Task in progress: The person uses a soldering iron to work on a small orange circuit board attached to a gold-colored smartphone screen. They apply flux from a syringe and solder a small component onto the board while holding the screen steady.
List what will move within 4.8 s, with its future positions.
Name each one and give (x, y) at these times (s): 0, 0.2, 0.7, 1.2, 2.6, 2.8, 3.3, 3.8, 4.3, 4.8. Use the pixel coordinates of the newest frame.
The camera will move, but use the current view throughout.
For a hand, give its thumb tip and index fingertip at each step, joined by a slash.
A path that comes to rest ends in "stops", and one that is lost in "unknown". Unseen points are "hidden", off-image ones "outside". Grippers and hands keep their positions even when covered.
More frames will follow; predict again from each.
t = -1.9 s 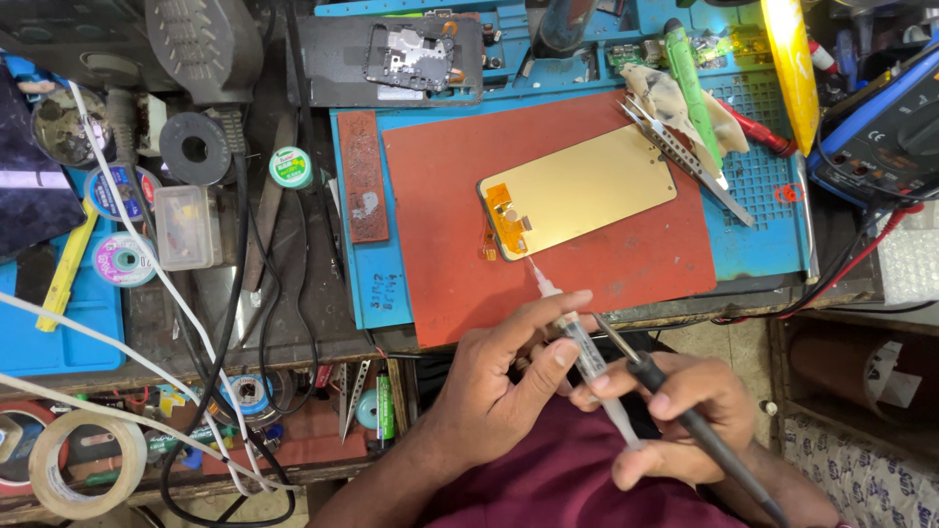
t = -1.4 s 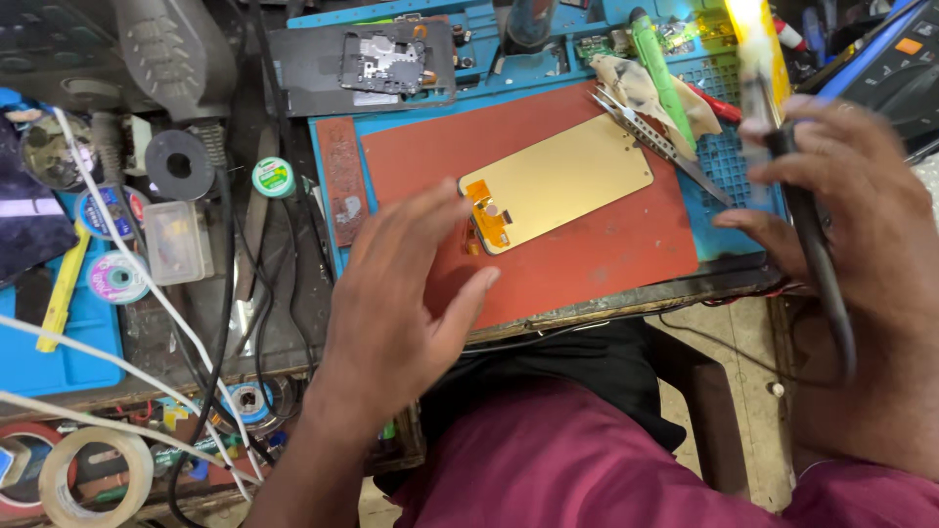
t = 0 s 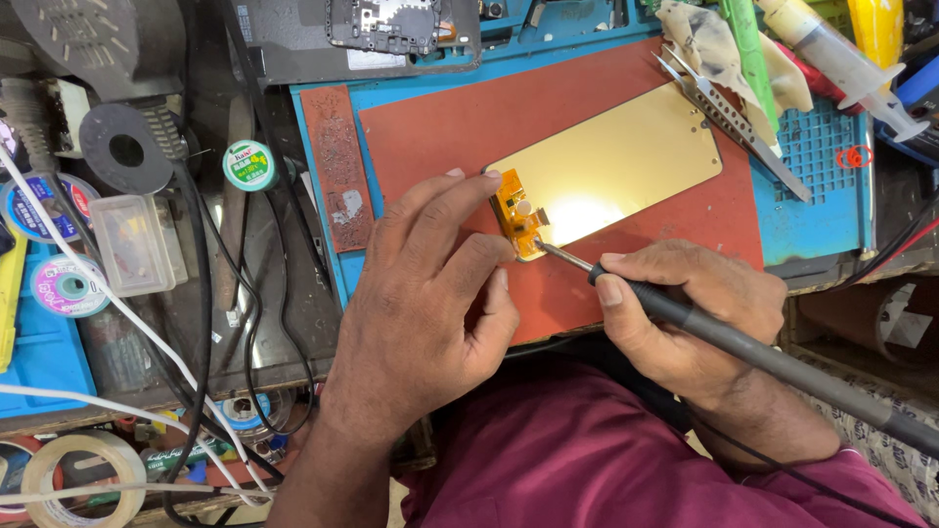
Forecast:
black-handled soldering iron: (734, 342) (733, 341) (732, 337) (736, 335) (752, 329) (755, 330) (753, 331) (756, 336) stops
left hand: (501, 281)/(505, 256) (507, 284)/(523, 239) (517, 266)/(505, 228) (518, 265)/(508, 227) stops
right hand: (599, 274)/(624, 258) (602, 273)/(624, 256) (606, 267)/(623, 252) (606, 267)/(624, 252) (627, 278)/(637, 250) (623, 283)/(628, 257) (619, 287)/(622, 257) (620, 292)/(625, 261) stops

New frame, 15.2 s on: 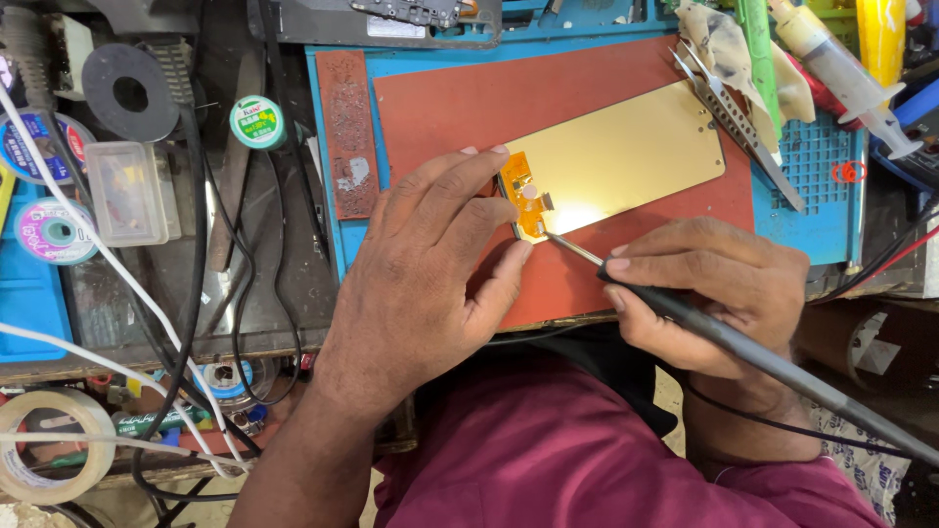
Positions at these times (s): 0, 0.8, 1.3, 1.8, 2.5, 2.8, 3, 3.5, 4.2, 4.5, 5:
black-handled soldering iron: (738, 343) (739, 345) (758, 333) (747, 343) (731, 339) stops
right hand: (610, 290)/(619, 258) (611, 291)/(621, 258) (643, 281)/(652, 252) (619, 279)/(640, 255) (603, 266)/(623, 250) (604, 265)/(624, 249) (602, 265)/(624, 250) (606, 268)/(626, 252) stops

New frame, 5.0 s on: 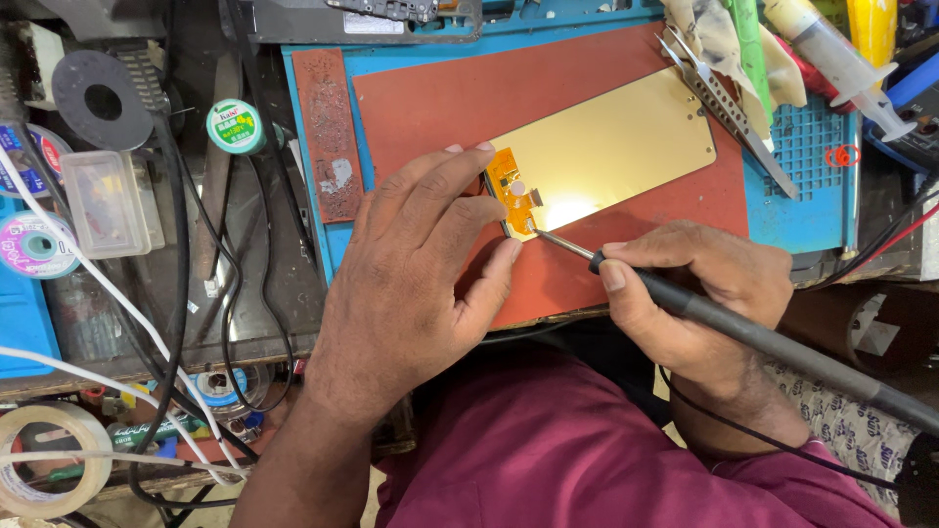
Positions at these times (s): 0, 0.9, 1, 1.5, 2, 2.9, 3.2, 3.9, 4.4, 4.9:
black-handled soldering iron: (732, 326) (758, 328) (758, 310) (713, 293) (776, 282) (766, 272) (755, 259) (746, 271) (730, 263) (732, 251)
gold smartphone screen with orange circuit board: (599, 154) (595, 155) (595, 154) (558, 166) (505, 176) (490, 155) (474, 151) (476, 237) (462, 238) (467, 237)
left hand: (514, 250)/(497, 214) (497, 245)/(487, 216) (490, 240)/(484, 210) (474, 297)/(481, 278) (455, 281)/(552, 199) (533, 249)/(545, 112) (555, 224)/(530, 102) (508, 284)/(492, 196) (498, 284)/(477, 209) (504, 281)/(486, 210)
right hand: (606, 259)/(620, 250) (658, 256)/(662, 238) (678, 255)/(682, 226) (628, 224)/(630, 179) (741, 240)/(729, 210) (692, 206)/(706, 193) (677, 205)/(697, 186) (614, 203)/(626, 189) (607, 207)/(612, 193) (626, 197)/(624, 185)

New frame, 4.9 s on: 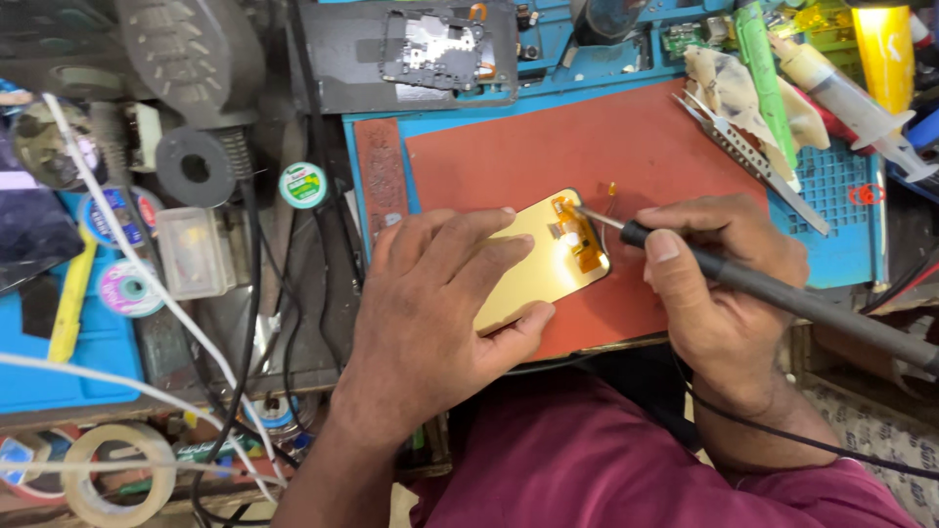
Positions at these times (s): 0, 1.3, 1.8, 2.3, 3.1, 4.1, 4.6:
right hand: (654, 233)/(651, 222) (622, 226)/(627, 212) (622, 225)/(625, 215) stops

